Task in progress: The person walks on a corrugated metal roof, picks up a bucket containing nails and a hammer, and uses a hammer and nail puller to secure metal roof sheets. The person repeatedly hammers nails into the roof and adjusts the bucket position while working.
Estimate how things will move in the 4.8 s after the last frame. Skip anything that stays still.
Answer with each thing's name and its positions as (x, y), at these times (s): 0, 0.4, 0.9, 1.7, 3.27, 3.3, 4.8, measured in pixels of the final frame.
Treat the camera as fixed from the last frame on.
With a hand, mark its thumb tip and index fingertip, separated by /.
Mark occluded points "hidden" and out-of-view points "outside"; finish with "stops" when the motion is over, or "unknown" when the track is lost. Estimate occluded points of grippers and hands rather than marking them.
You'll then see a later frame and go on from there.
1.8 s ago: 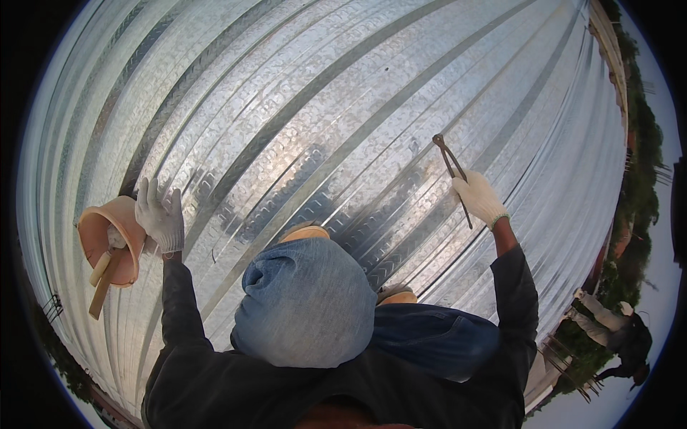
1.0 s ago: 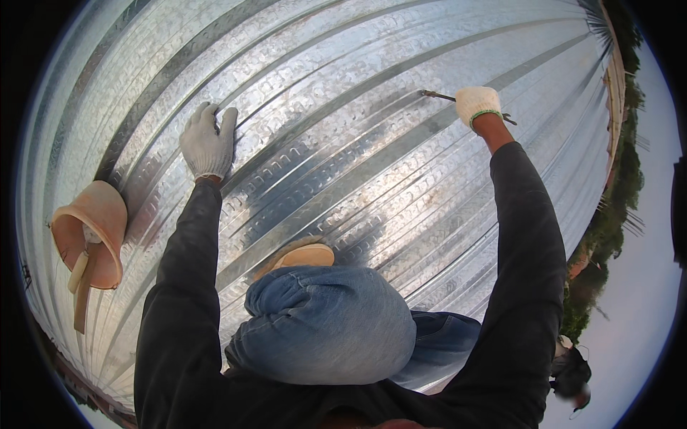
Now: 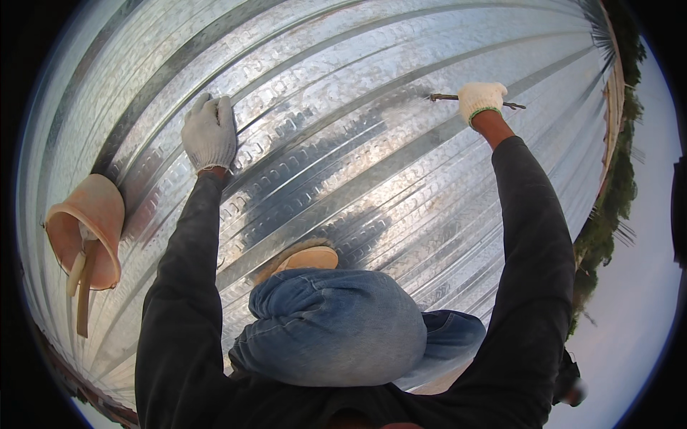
long metal pincers (nail puller): (457, 98) (463, 97) (464, 99) (459, 104) (458, 114) (460, 113) (465, 106)
right hand: (472, 105)/(473, 102) (477, 109)/(477, 106) (476, 109)/(478, 106) (472, 116)/(473, 111) (472, 127)/(477, 131) (474, 125)/(477, 127) (479, 103)/(480, 102)

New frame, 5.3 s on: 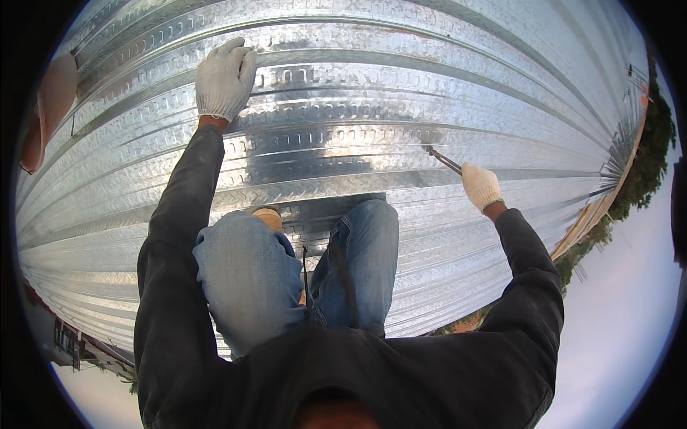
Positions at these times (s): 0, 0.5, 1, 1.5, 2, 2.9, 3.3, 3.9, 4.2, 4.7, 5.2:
long metal pincers (nail puller): (451, 164) (445, 175) (445, 178) (426, 176) (431, 179) (450, 163) (447, 165) (451, 171) (466, 208) (349, 132) (383, 139)
left hand: (251, 53)/(245, 50) (251, 52)/(246, 49) (250, 52)/(244, 49) (250, 54)/(244, 49) (248, 53)/(244, 50) (249, 53)/(242, 49) (248, 52)/(241, 48) (245, 55)/(238, 50) (248, 55)/(243, 51) (318, 75)/(324, 82) (257, 99)/(272, 100)
right hand: (465, 174)/(466, 175) (446, 183)/(447, 190) (437, 177)/(435, 189) (417, 177)/(417, 187) (425, 188)/(418, 188) (463, 172)/(462, 171) (453, 176)/(461, 182) (460, 180)/(463, 176) (471, 219)/(472, 233) (351, 157)/(354, 161) (323, 178)/(320, 166)

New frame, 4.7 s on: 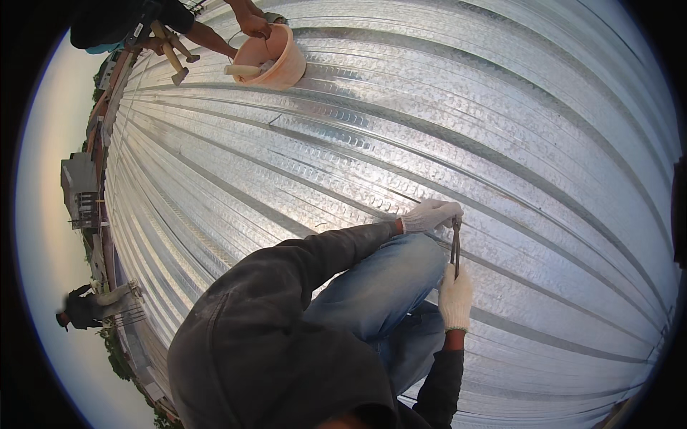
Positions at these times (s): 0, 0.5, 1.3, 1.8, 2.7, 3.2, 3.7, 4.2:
long metal pincers (nail puller): (456, 253) (474, 267) (501, 289) (412, 383) (408, 403) (405, 408) (408, 414) (412, 416)
left hand: (455, 207)/(455, 215) (416, 203)/(421, 209) (412, 160)/(401, 145) (430, 170)/(418, 165) (474, 208)/(483, 185) (479, 338)/(500, 328) (474, 341)/(494, 332) (472, 341)/(491, 334)
right hand: (451, 269)/(450, 276) (420, 284)/(421, 277) (494, 294)/(486, 292) (405, 384)/(402, 383) (402, 400)/(395, 397) (400, 409)/(397, 407) (399, 417)/(397, 416) (408, 420)/(402, 420)

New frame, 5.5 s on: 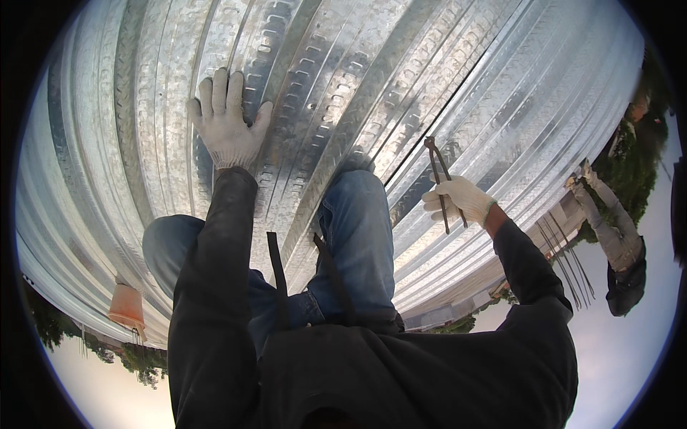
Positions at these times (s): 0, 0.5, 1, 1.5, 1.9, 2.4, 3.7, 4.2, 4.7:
long metal pincers (nail puller): (442, 176) (444, 173) (445, 169) (450, 165) (437, 166) (425, 172) (441, 167) (472, 253) (424, 221)
left hand: (263, 104)/(239, 72) (265, 105)/(242, 76) (266, 105)/(242, 75) (266, 107)/(242, 76) (267, 106)/(242, 77) (267, 103)/(240, 75) (270, 98)/(243, 68) stops
right hand: (436, 189)/(432, 189) (443, 185)/(436, 177) (449, 185)/(436, 182) (446, 166)/(445, 174) (430, 173)/(431, 183) (415, 180)/(411, 190) (425, 190)/(431, 188) (456, 266)/(454, 268) (409, 229)/(408, 233)

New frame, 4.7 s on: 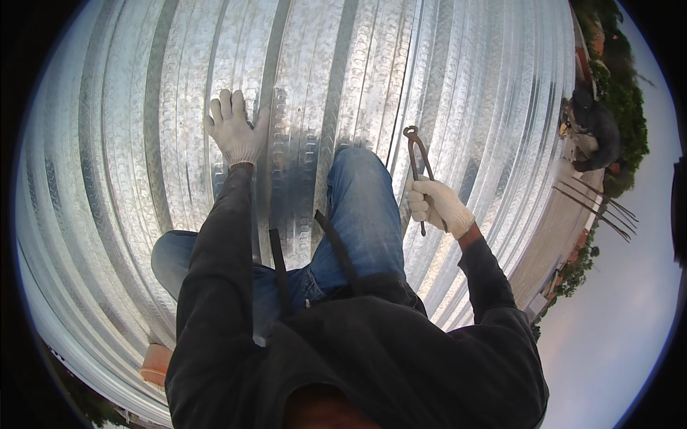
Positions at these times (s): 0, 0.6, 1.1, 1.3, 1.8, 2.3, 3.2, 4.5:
long metal pincers (nail puller): (422, 172) (413, 228) (368, 239) (375, 235) (392, 144) (395, 145) (382, 132) (416, 144)
left hand: (264, 110)/(238, 92) (303, 121)/(308, 112) (332, 169)/(361, 178) (298, 165)/(318, 157) (267, 186)/(241, 171) (291, 195)/(271, 178) (307, 202)/(288, 185) (235, 121)/(207, 129)
right hand: (413, 185)/(413, 189) (403, 256)/(394, 257) (372, 270)/(361, 224) (387, 256)/(368, 215) (390, 148)/(386, 149) (382, 150)/(383, 155) (381, 146)/(395, 143) (391, 148)/(406, 146)

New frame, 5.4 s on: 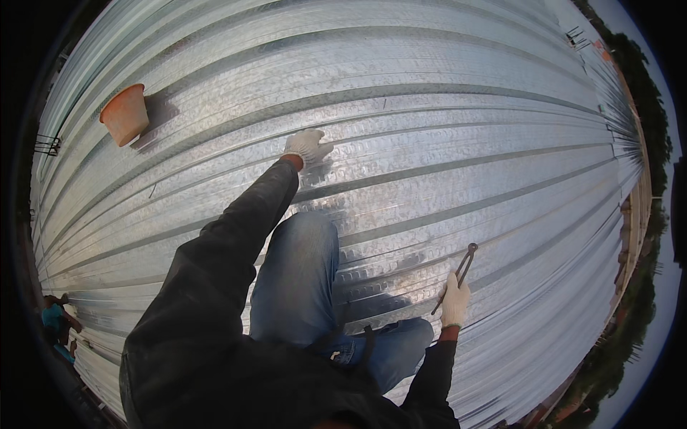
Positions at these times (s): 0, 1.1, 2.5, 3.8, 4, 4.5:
long metal pincers (nail puller): (460, 272) (410, 96) (351, 138) (320, 136) (231, 135) (196, 134)
left hand: (331, 147)/(320, 137) (292, 165)/(278, 163) (163, 195)/(161, 197) (168, 197)/(162, 201) stops
right hand: (452, 275)/(447, 277) (397, 108)/(407, 108) (332, 153)/(345, 151) (310, 151)/(320, 150) (232, 150)/(241, 143) (194, 148)/(206, 147)

